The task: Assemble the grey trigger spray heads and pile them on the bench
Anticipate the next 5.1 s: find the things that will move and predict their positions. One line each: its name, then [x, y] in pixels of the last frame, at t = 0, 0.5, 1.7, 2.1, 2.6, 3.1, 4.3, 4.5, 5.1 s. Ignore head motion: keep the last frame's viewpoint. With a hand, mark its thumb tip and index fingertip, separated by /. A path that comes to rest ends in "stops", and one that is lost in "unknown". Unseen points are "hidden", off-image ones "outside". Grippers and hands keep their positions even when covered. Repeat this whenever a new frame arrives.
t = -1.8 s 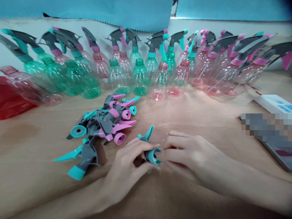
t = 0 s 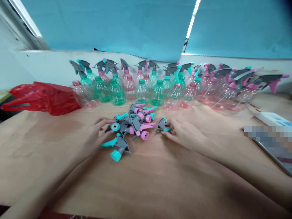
grey spray head with teal collar: [162, 127] [208, 133] [223, 129] stops
grey spray head with teal collar: [117, 125] [117, 126] [178, 143] [173, 137] [169, 135] [172, 139] [174, 140] stops
left hand: [115, 129]/[116, 123] [116, 127]/[120, 123] [182, 153]/[184, 144] [174, 144]/[180, 132] [170, 141]/[174, 133] [175, 143]/[178, 137] [173, 146]/[179, 140] [174, 147]/[179, 142] [176, 147]/[181, 142]
right hand: [166, 132]/[167, 127] [216, 140]/[216, 138] [187, 147]/[183, 150] [185, 145]/[191, 151] [177, 144]/[171, 139] [179, 149]/[177, 143] [179, 148]/[183, 142] [180, 148]/[183, 140] [181, 151]/[184, 148]

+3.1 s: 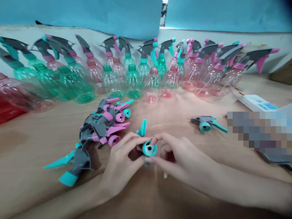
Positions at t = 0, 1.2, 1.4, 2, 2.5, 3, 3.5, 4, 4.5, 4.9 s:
left hand: [149, 152]/[153, 143] [149, 154]/[155, 146] [150, 155]/[155, 148] [151, 156]/[157, 149] [148, 152]/[155, 143] [152, 155]/[157, 143] [152, 154]/[156, 145] [154, 154]/[156, 146] [150, 153]/[155, 147] [152, 155]/[156, 145]
right hand: [153, 161]/[151, 151] [153, 159]/[158, 150] [155, 159]/[158, 148] [156, 162]/[159, 158] [167, 171]/[167, 174] [160, 152]/[161, 155] [158, 162]/[158, 154] [159, 152]/[166, 150] [160, 142]/[161, 152] [161, 153]/[164, 152]

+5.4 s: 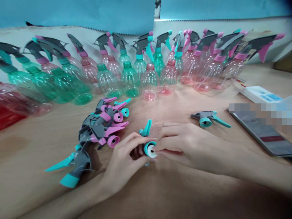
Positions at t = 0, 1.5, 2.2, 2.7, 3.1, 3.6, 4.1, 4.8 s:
left hand: [148, 154]/[156, 143] [150, 156]/[157, 141] [153, 157]/[156, 147] [154, 156]/[156, 146] [151, 153]/[154, 144] [149, 155]/[153, 154] [152, 157]/[154, 149] [151, 153]/[156, 142]
right hand: [160, 153]/[157, 159] [160, 154]/[157, 162] [159, 152]/[156, 160] [161, 150]/[157, 151] [155, 149]/[158, 152] [157, 149]/[155, 155] [156, 153]/[155, 155] [157, 153]/[155, 155]

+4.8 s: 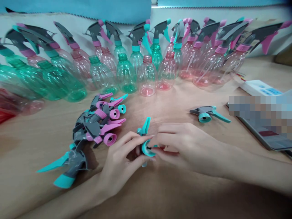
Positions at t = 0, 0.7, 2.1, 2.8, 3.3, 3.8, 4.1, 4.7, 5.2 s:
grey spray head with teal collar: [146, 145] [163, 147] [220, 128] stops
grey spray head with pink collar: [97, 117] [97, 117] [90, 119] [142, 149] [143, 160] [141, 160] [138, 156] [137, 154] [138, 153]
left hand: [149, 151]/[154, 140] [158, 156]/[158, 129] [103, 120]/[99, 118] [154, 156]/[147, 144] [148, 165]/[142, 155] [144, 166]/[145, 155] [143, 159]/[141, 153] [142, 154]/[141, 144] [147, 157]/[144, 144]
right hand: [155, 151]/[153, 152] [166, 160]/[153, 149] [148, 150]/[150, 150] [165, 133]/[158, 142] [160, 156]/[158, 168] [155, 161]/[162, 169] [154, 159]/[157, 165] [153, 150]/[152, 152] [158, 147]/[153, 155]

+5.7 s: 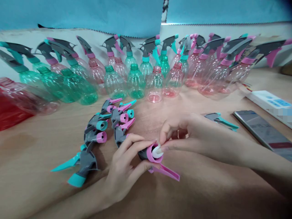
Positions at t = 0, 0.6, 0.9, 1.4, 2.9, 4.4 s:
grey spray head with pink collar: [152, 155] [152, 156] [152, 156] [153, 157] [154, 160] [153, 161]
left hand: [155, 159]/[156, 145] [161, 165]/[159, 147] [160, 164]/[157, 149] [162, 168]/[158, 152] [160, 167]/[160, 150] [160, 172]/[160, 153]
right hand: [162, 147]/[162, 149] [164, 156]/[160, 160] [164, 153]/[159, 157] [167, 156]/[160, 161] [166, 165]/[171, 178] [170, 163]/[173, 174]

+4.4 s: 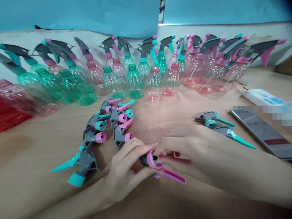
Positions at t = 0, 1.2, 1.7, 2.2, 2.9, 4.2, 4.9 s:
grey spray head with pink collar: [151, 159] [179, 139] [236, 120] [222, 138] hidden [205, 132] hidden
grey spray head with pink collar: [122, 134] [122, 134] [125, 139] [134, 139] [149, 148] [145, 148] [150, 154]
left hand: [158, 170]/[158, 152] [141, 151]/[143, 137] [128, 145]/[129, 131] [138, 143]/[138, 135] [155, 153]/[156, 144] [148, 149]/[152, 145] [158, 160]/[156, 150]
right hand: [167, 161]/[170, 172] [180, 141]/[179, 136] [236, 124]/[231, 122] [221, 136]/[211, 131] [163, 145]/[169, 154] [161, 145]/[155, 151] [179, 131]/[178, 137]

